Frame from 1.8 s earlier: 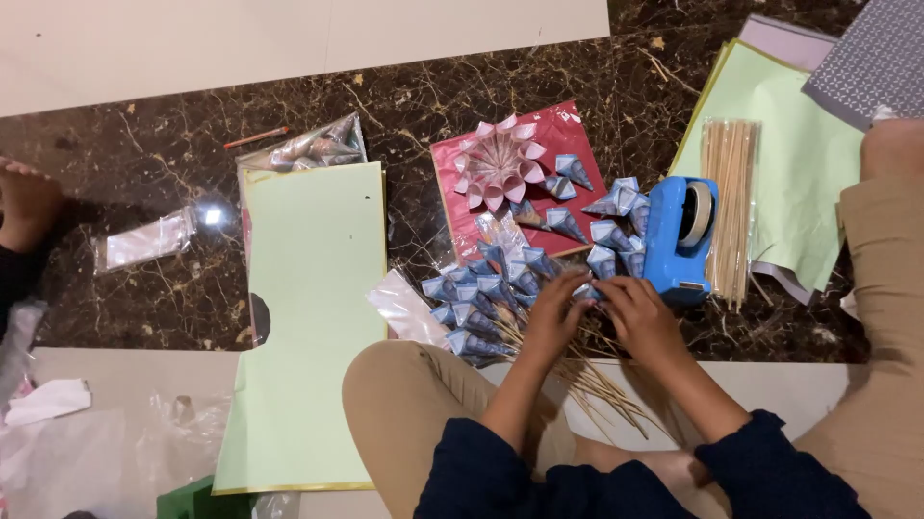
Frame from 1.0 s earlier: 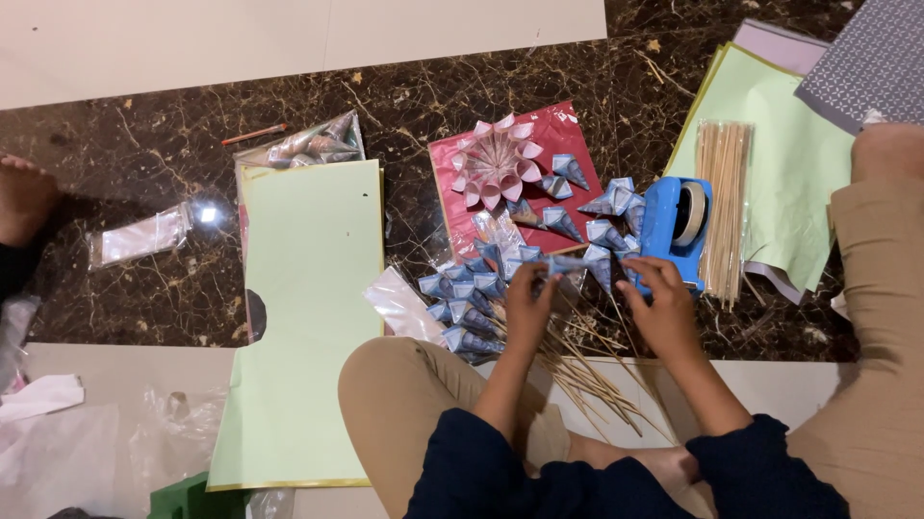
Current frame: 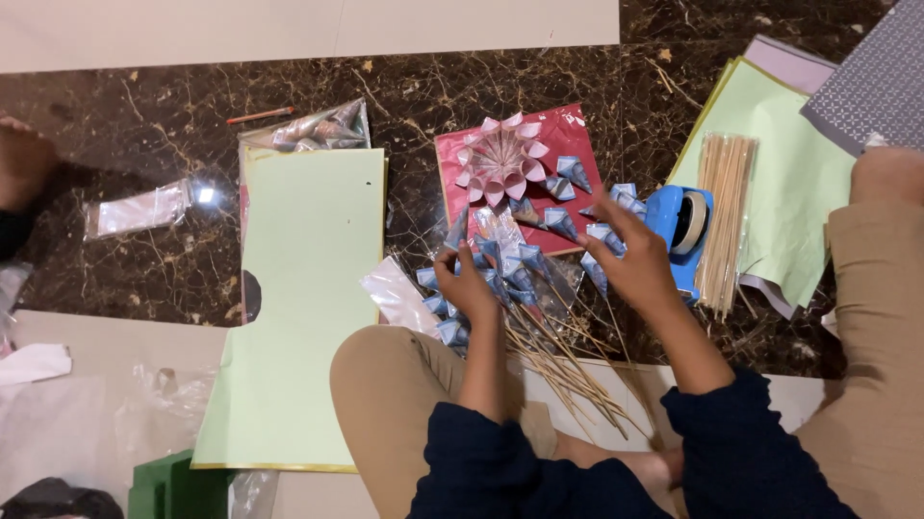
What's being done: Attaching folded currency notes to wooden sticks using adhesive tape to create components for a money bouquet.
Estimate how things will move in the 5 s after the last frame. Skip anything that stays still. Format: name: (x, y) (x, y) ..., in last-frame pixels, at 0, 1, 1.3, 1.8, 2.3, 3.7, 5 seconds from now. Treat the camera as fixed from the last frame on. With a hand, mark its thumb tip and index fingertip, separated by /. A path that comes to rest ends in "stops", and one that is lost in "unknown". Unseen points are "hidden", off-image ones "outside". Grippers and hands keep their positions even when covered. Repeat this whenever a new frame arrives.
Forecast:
blue folded banknote cone: (458, 231) (552, 240) (548, 247) (535, 248) (562, 231) (544, 243) (541, 247)
left hand: (464, 240)/(458, 250) (550, 255)/(536, 247) (545, 261)/(531, 257) (534, 259)/(524, 253) (554, 240)/(545, 235) (541, 247)/(533, 237) (535, 260)/(526, 249)
right hand: (579, 237)/(594, 198) (673, 240)/(666, 222) (640, 272)/(638, 247) (576, 281)/(570, 250) (599, 273)/(597, 239) unknown

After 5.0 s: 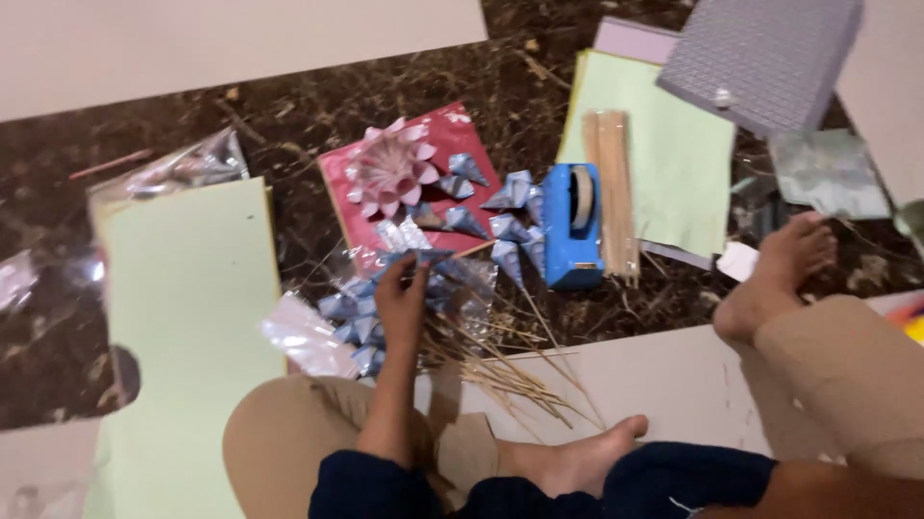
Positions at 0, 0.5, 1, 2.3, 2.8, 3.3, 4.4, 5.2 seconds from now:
blue folded banknote cone: (430, 257) (436, 253) (458, 247) (472, 256) stops
wooden stick: hidden hidden hidden (614, 276) (617, 307) (628, 314) (636, 287) (566, 291)
left hand: (424, 270)/(416, 260) (432, 264)/(423, 256) (452, 254)/(444, 247) (479, 267)/(466, 253) (464, 254)/(464, 258) (469, 262)/(465, 253) (461, 252)/(458, 247) (472, 258)/(475, 262)

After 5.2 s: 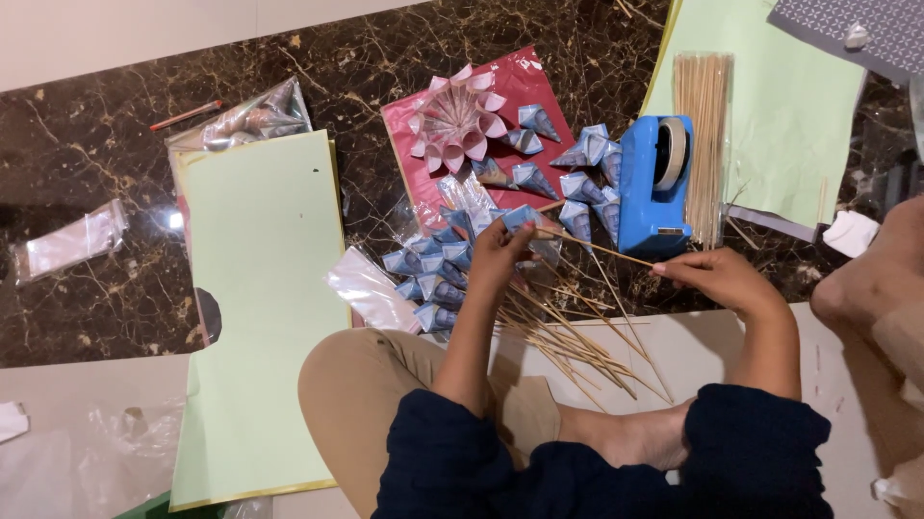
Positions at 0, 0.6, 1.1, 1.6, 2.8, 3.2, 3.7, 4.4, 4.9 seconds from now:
wooden stick: (635, 259) (659, 225) (652, 237) (644, 247) (632, 272) (634, 269) (636, 267) (644, 268) (646, 271)
left hand: (529, 224)/(532, 228) (529, 222)/(530, 214) (540, 227)/(535, 220) (532, 224)/(528, 220) (532, 238)/(532, 234) (533, 236)/(528, 229) (534, 237)/(530, 233) (545, 240)/(542, 234) (544, 237)/(540, 233)
right hand: (662, 271)/(661, 275) (655, 220)/(653, 218) (638, 229)/(634, 232) (666, 230)/(656, 251) (688, 224)/(684, 227) (669, 243)/(677, 242) (678, 251)/(686, 255) (575, 248)/(581, 242) (573, 250)/(593, 243)

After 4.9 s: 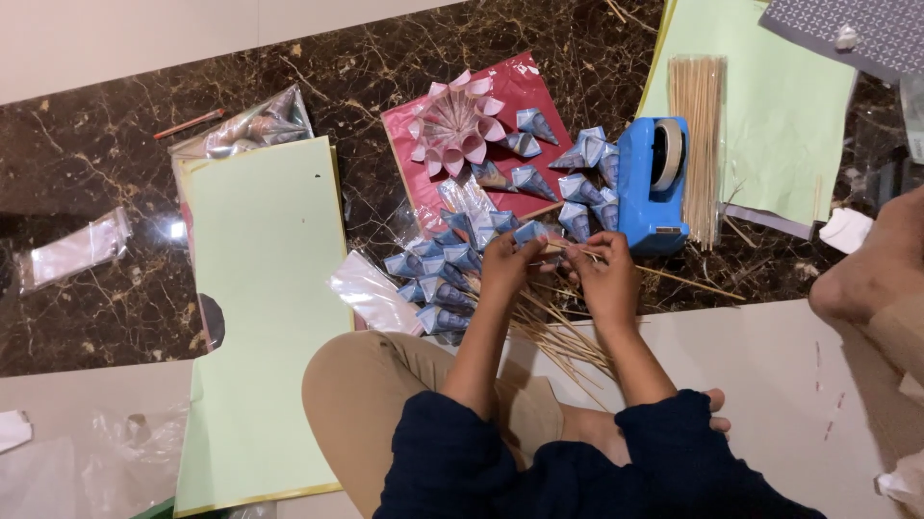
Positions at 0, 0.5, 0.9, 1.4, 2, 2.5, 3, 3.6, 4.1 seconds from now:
left hand: (543, 238)/(539, 234) (543, 238)/(539, 238) (546, 240)/(540, 232) (545, 245)/(542, 237) (544, 249)/(542, 241) (546, 249)/(544, 245) (551, 251)/(550, 248) stops
right hand: (572, 250)/(591, 243) (573, 257)/(571, 239) (595, 263)/(595, 231) (676, 214)/(678, 213) (682, 241)/(679, 245) (674, 244)/(677, 250) (653, 261)/(654, 265) (570, 251)/(577, 245) (567, 250)/(584, 247)

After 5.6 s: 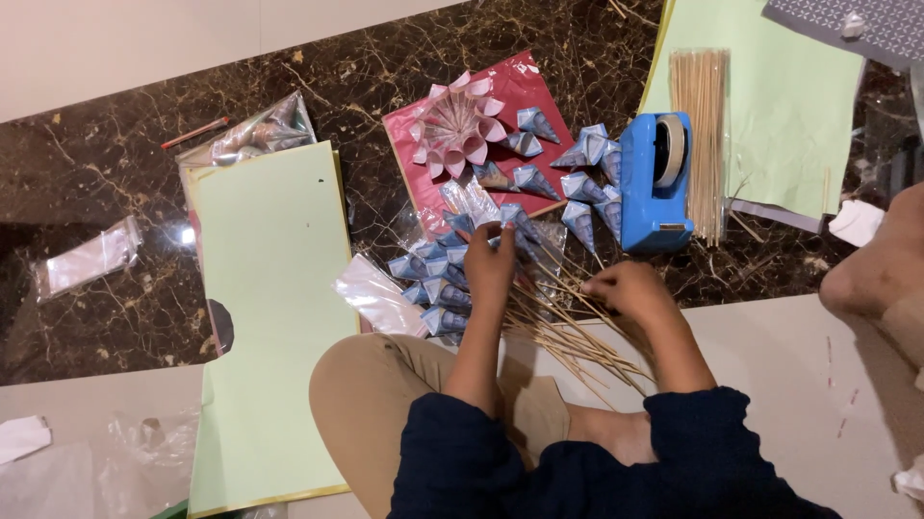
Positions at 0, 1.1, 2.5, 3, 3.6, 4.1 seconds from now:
blue folded banknote cone: (609, 212) (594, 201) (571, 247) (567, 244) (564, 243) (555, 242)
wooden stick: hidden hidden (710, 268) (708, 281) (698, 312) (706, 312)
left hand: (509, 225)/(498, 226) (522, 230)/(514, 224) (560, 249)/(555, 249) (558, 246)/(554, 243) (553, 247)/(544, 236) (552, 241)/(544, 237)
right hand: (591, 293)/(591, 291) (600, 248)/(614, 230) (707, 300)/(709, 310) (700, 314)/(712, 322) (742, 315)/(735, 319) (708, 290)/(711, 291)

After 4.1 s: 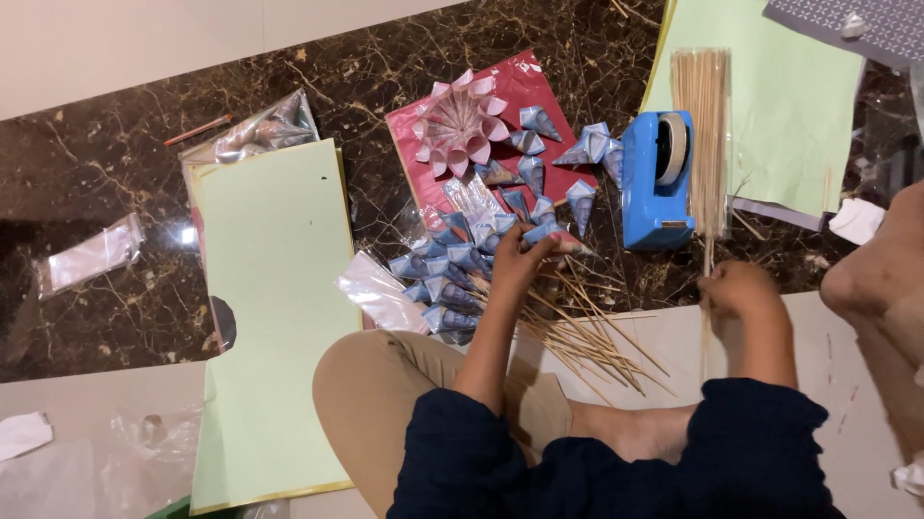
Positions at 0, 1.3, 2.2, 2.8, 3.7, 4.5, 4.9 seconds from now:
blue folded banknote cone: (556, 238) (541, 223) (545, 227) (541, 235) stops
wooden stick: (706, 310) (663, 265) (661, 284) (678, 300) (683, 296) stops
wooden stick: (712, 274) (641, 245) (634, 260) (667, 269) (651, 291) (651, 291) hidden
right hand: (708, 287)/(711, 289) (653, 266)/(643, 267) (633, 278)/(630, 271) (671, 286)/(676, 281) (692, 217)/(693, 216) (680, 247)/(687, 254) (604, 248)/(608, 242)

